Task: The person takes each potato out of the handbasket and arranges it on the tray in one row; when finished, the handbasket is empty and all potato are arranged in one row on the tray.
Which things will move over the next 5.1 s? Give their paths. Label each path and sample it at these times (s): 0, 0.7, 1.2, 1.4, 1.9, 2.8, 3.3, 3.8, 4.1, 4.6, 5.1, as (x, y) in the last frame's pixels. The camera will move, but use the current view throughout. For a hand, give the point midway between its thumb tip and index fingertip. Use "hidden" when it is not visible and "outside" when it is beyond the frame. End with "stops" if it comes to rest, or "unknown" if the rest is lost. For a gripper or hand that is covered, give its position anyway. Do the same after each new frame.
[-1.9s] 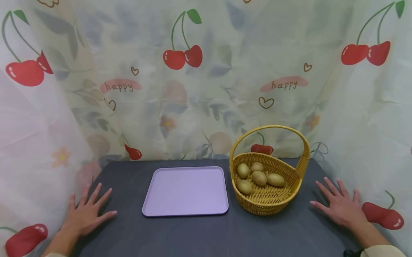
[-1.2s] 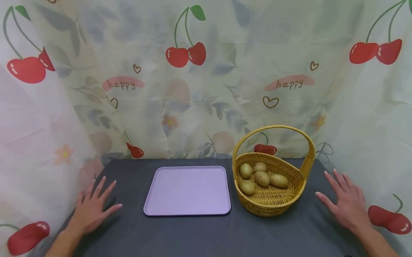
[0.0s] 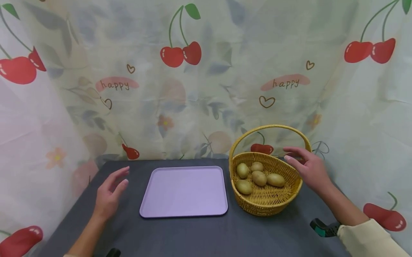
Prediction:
left hand: (130, 173) (142, 177) (149, 187) (150, 189) (150, 193) stops
right hand: (281, 153) (263, 147) (252, 149) (249, 150) (243, 153) (238, 165) (239, 169) (239, 171) (240, 171) (241, 169) (242, 172)

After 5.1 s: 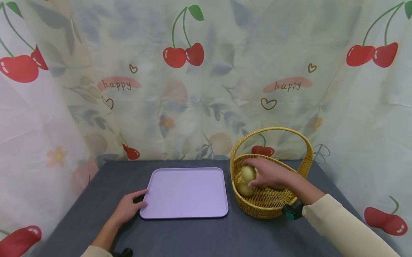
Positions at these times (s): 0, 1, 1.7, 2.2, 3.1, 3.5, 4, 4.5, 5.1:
yellow-green potato: (248, 173) (218, 184) (187, 180) (173, 179) (167, 177) (168, 177) (166, 178) (167, 177) (170, 177)
right hand: (243, 173) (215, 184) (185, 179) (173, 177) (165, 175) (167, 175) (166, 175) (167, 174) (169, 174)

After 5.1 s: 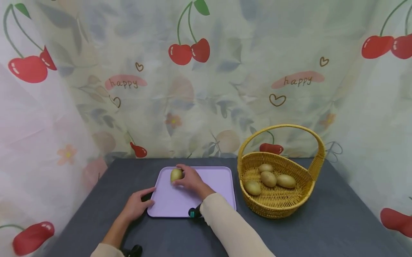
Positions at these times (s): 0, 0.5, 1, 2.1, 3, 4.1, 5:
right hand: (176, 173) (174, 173) (175, 172) (194, 178) (255, 166) (262, 175) (264, 178)

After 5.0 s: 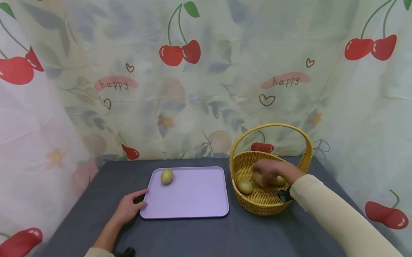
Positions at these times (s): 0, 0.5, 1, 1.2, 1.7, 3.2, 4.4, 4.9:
brownish oval potato: (259, 178) (257, 171) (255, 175) (248, 178) (226, 176) (189, 177) (180, 174) (180, 174)
right hand: (255, 177) (252, 169) (249, 173) (243, 176) (222, 173) (188, 174) (180, 171) (180, 171)

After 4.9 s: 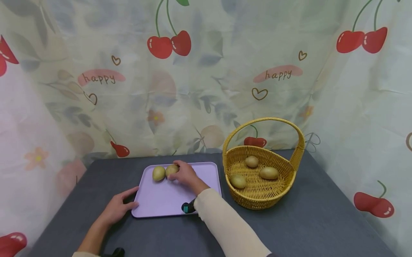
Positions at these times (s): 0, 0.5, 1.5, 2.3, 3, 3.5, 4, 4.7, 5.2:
right hand: (172, 168) (173, 169) (176, 167) (204, 187) (238, 157) (242, 149) (246, 155) (245, 165) (244, 164)

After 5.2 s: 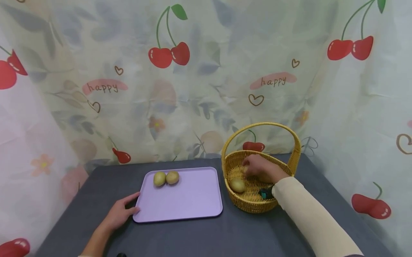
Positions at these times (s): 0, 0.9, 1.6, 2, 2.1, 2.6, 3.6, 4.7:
small brownish potato: (248, 169) (243, 177) (218, 188) (204, 187) (201, 185) (193, 178) (185, 177) (185, 177)
right hand: (243, 168) (237, 178) (210, 189) (197, 186) (195, 184) (189, 177) (184, 174) (187, 173)

